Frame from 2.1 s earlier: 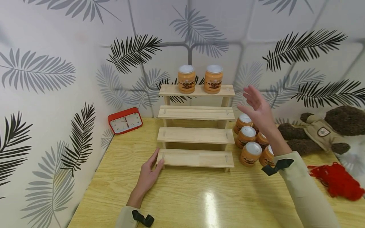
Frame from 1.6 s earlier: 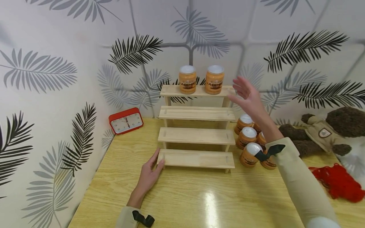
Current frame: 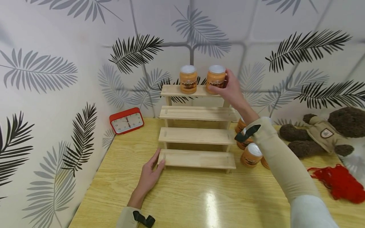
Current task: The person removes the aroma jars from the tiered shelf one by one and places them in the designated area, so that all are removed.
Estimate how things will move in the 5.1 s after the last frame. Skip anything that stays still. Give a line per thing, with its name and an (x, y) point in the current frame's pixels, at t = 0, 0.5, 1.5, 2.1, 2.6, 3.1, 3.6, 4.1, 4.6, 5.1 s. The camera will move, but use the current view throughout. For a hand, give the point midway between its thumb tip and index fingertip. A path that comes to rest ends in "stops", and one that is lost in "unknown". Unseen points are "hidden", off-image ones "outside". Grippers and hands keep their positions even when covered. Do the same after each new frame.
orange aroma jar with white lid: (216, 80) (218, 80) (230, 83) (237, 96) (245, 111) (250, 123) (255, 135) (261, 154) (264, 166) (257, 175)
right hand: (212, 81) (213, 81) (224, 84) (232, 95) (239, 110) (243, 120) (249, 132) (254, 149) (257, 161) (251, 168)

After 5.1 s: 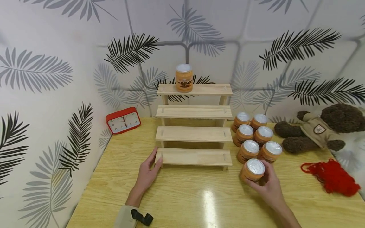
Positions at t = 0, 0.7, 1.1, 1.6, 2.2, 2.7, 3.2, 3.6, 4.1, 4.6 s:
right hand: (247, 165) (247, 165) (250, 164) (255, 156) (244, 141) (226, 116) (209, 96) (200, 88) (190, 82) (183, 79)

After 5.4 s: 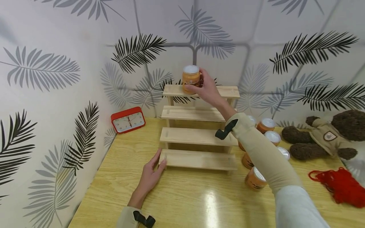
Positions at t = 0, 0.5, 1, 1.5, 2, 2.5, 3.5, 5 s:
orange aroma jar with white lid: (191, 80) (194, 80) (203, 83) (214, 91) (225, 105) (242, 123) (290, 167) (285, 180)
right hand: (191, 80) (193, 80) (202, 84) (211, 92) (222, 104) (238, 121) (282, 161) (278, 173)

